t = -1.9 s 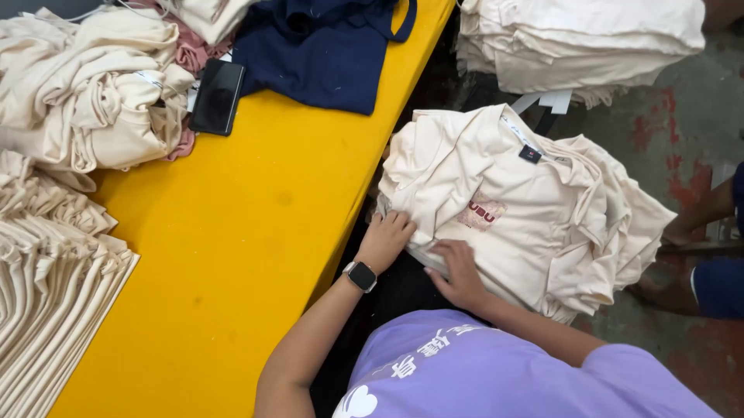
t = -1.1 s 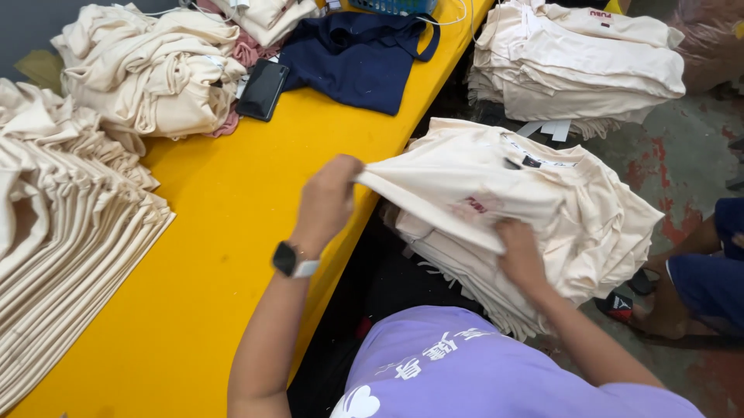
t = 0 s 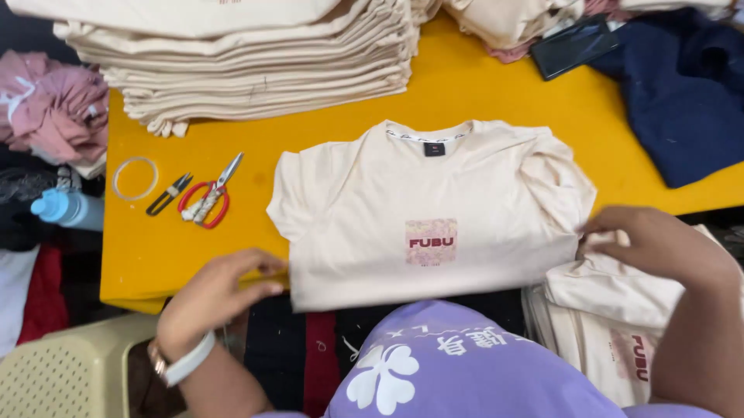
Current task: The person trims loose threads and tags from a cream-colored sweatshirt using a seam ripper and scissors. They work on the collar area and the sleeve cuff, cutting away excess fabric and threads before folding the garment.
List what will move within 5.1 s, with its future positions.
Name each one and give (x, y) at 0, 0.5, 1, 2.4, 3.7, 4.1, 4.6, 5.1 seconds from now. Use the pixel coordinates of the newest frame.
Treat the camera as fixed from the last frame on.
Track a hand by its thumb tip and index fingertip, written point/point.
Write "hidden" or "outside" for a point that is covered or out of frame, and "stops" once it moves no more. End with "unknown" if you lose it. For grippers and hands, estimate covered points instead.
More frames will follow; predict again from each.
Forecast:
cream FUBU shirt: (430, 215) (443, 197) (432, 188) (441, 190) (441, 188) (441, 185) (438, 179) (428, 185)
black thread snips: (170, 194) (170, 194) (170, 194) (374, 147) (341, 120) (317, 129) (310, 122) (343, 119)
left hand: (281, 289)/(284, 272) (337, 122)/(341, 121) (325, 130)/(326, 140) (378, 155)/(371, 143) (355, 129)/(341, 122) (325, 143)/(321, 132) (319, 131)/(312, 125) (351, 133)/(341, 117)
right hand: (588, 249)/(581, 234) (379, 143)/(387, 115) (398, 168)/(408, 121) (395, 162)/(406, 133) (400, 159)/(410, 126) (404, 153)/(413, 125) (401, 150)/(408, 125) (500, 125)/(502, 100)

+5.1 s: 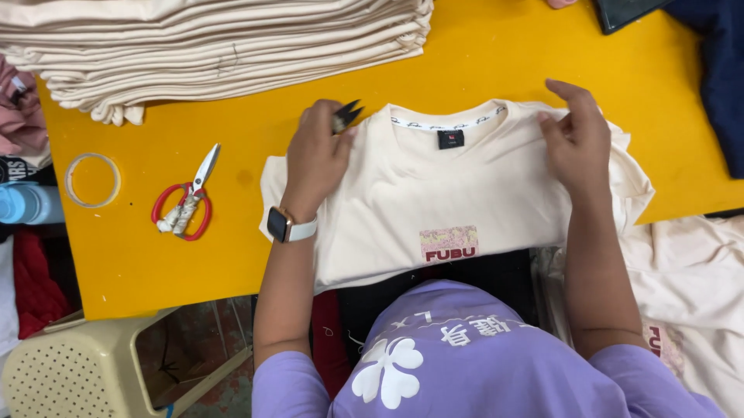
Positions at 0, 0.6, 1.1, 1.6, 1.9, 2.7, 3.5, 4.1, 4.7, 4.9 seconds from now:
cream FUBU shirt: (451, 195) (456, 212) (454, 210) (451, 219) (477, 202) (467, 213) stops
black thread snips: (344, 115) (365, 237) (381, 244) (521, 235) (495, 187) (457, 191) (507, 227) (521, 219) (484, 196) (484, 196)
left hand: (355, 131)/(341, 110) (378, 247)/(371, 233) (387, 250)/(382, 236) (515, 249)/(521, 229) (507, 195)/(500, 185) (478, 190)/(479, 180) (498, 221)/(519, 213) (502, 209)/(518, 212) (481, 207)/(484, 194) (484, 207)/(482, 194)
right hand: (543, 115)/(550, 82) (612, 216)/(598, 208) (654, 195)/(669, 197) (616, 191)/(609, 156) (615, 155)/(616, 136) (535, 193)/(529, 171) (505, 213)/(513, 207) (501, 216)/(514, 216) (508, 225)/(525, 211) (500, 221)/(501, 220)

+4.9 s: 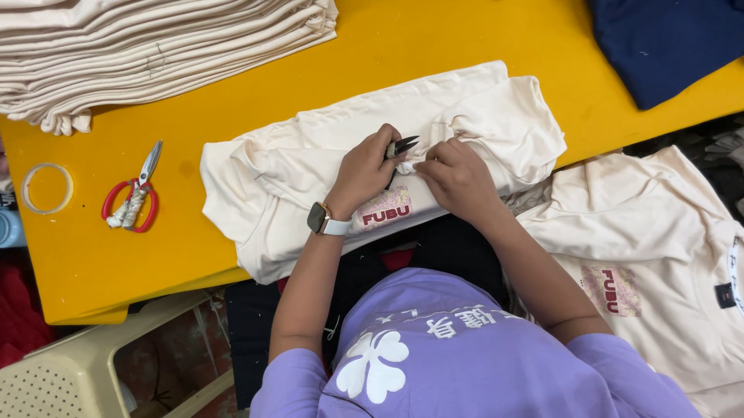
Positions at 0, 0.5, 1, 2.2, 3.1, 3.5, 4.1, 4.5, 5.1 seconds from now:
black thread snips: (400, 146) (414, 158) (423, 160) (405, 150) (423, 153) (426, 157) (274, 109) (166, 206) (166, 206)
left hand: (402, 158)/(398, 145) (418, 166)/(411, 154) (422, 168)/(418, 155) (409, 165)/(404, 153) (409, 152)/(418, 144) (417, 161)/(423, 148) (263, 125)/(267, 96) (282, 190)/(258, 176) (289, 172)/(289, 157)
right hand: (419, 169)/(420, 168) (435, 157)/(439, 160) (439, 148)/(439, 153) (430, 163)/(427, 162) (430, 169)/(431, 166) (432, 170)/(433, 167) (430, 179)/(424, 166) (381, 176)/(381, 167) (418, 130)/(415, 120)

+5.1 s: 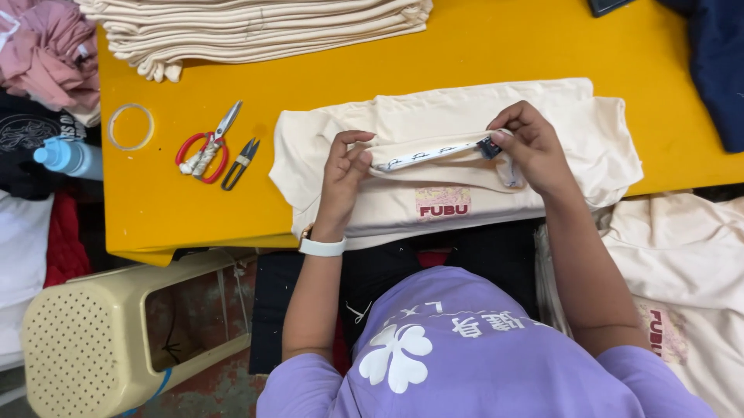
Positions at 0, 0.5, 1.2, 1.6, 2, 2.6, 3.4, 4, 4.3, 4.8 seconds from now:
left hand: (363, 152)/(365, 137) (363, 157)/(363, 144) (352, 145)/(347, 132) (345, 139)/(343, 130) (475, 159)/(479, 146) (458, 131)/(446, 136) (461, 97)/(446, 100) (409, 183)/(400, 184) (444, 239)/(437, 236) (315, 153)/(324, 159)
right hand: (496, 134)/(494, 123) (489, 137)/(491, 123) (499, 150)/(496, 128) (509, 159)/(507, 142) (494, 158)/(488, 138) (519, 162)/(519, 148) (501, 179)/(482, 173) (526, 158)/(528, 153) (408, 177)/(398, 177) (392, 154)/(391, 162)

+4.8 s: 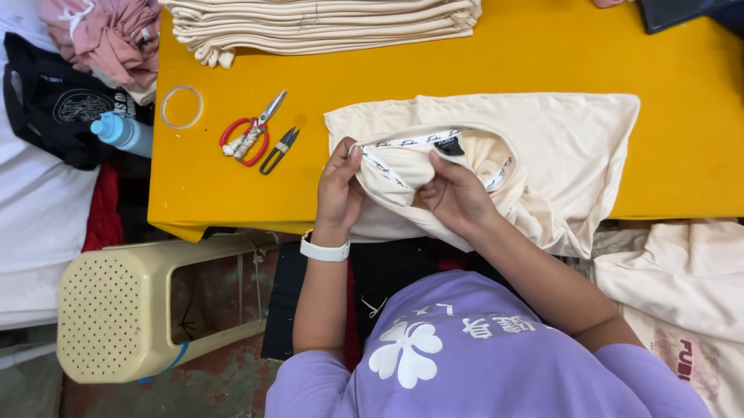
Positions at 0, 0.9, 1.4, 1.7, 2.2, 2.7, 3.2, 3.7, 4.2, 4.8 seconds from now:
cream FUBU shirt: (471, 168) (469, 173) (475, 190) (509, 155) (482, 165) (480, 158) (466, 151) (467, 151) (469, 153) (456, 162)
left hand: (354, 148)/(362, 154) (405, 196)/(396, 192) (309, 105)/(306, 89) (387, 41)/(376, 19) (599, 155)/(578, 87) (565, 194)/(565, 159) (455, 133)/(431, 92) (423, 151)/(444, 149) (460, 112)/(474, 95) (450, 155)/(456, 143)
right hand: (429, 155)/(427, 163) (466, 191)/(471, 176) (565, 298)/(578, 288) outside outside (668, 127)/(682, 94) (536, 149)/(541, 118) (448, 179)/(469, 162) (489, 164)/(500, 156) (605, 187)/(596, 182)

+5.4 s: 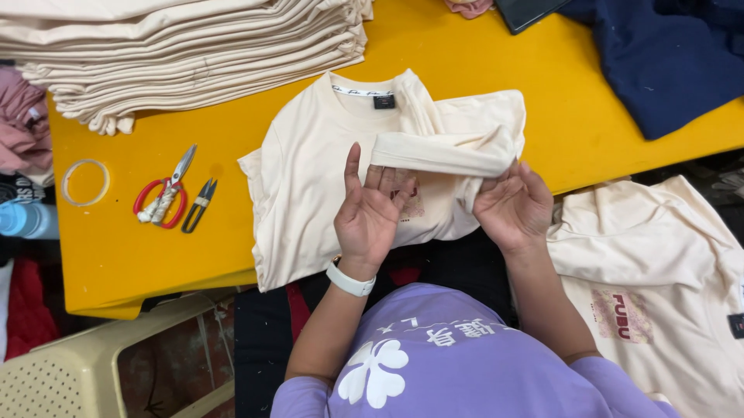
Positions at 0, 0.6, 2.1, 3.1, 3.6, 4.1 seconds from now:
red-handled scissors: (166, 193) (166, 193) (301, 201) (427, 206) stops
left hand: (356, 184)/(354, 146) (369, 214)/(390, 193) (313, 212)/(303, 189) (420, 238)/(416, 216) stops
right hand: (526, 167)/(519, 156) (541, 171)/(534, 203) (451, 168)/(460, 138) (452, 181)/(484, 138) (459, 175)/(487, 141) (451, 181)/(478, 140)

